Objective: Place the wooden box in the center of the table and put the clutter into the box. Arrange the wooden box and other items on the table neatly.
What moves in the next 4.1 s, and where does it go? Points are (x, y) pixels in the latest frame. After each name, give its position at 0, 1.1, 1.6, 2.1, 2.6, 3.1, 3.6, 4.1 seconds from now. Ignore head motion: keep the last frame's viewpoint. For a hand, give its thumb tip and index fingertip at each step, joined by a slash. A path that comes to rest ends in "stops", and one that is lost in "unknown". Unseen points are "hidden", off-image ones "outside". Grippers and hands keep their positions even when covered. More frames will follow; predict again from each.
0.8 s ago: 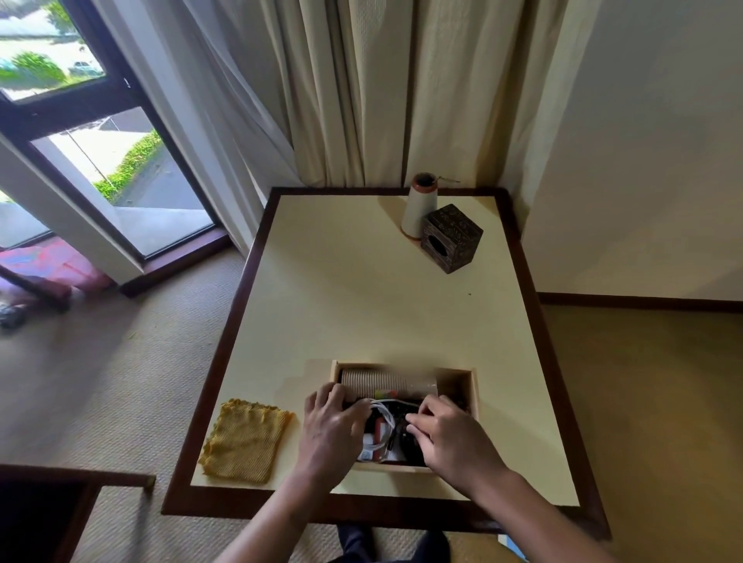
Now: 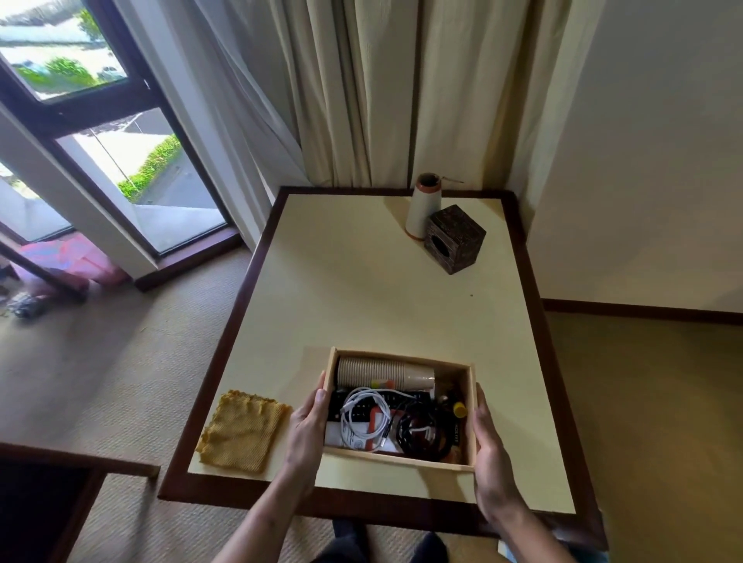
wooden box filled with clutter: (399, 410) (325, 213) (317, 205) stops
white thread cone with orange top: (424, 207) (424, 207) (424, 207) (420, 205) (395, 195) (383, 188) stops
dark patterned tissue box: (455, 239) (455, 239) (455, 239) (455, 239) (455, 239) (455, 239) (447, 236) (436, 218)
left hand: (323, 393)/(327, 377) (281, 192)/(287, 197) (262, 186)/(268, 193) (363, 289)/(352, 270) (367, 286)/(353, 261) stops
right hand: (480, 402)/(474, 380) (366, 190)/(371, 192) (360, 191)/(365, 191) (401, 191)/(435, 180) (383, 180)/(401, 167) (370, 176)/(388, 162) (434, 240)/(462, 211) (447, 199)/(451, 214)

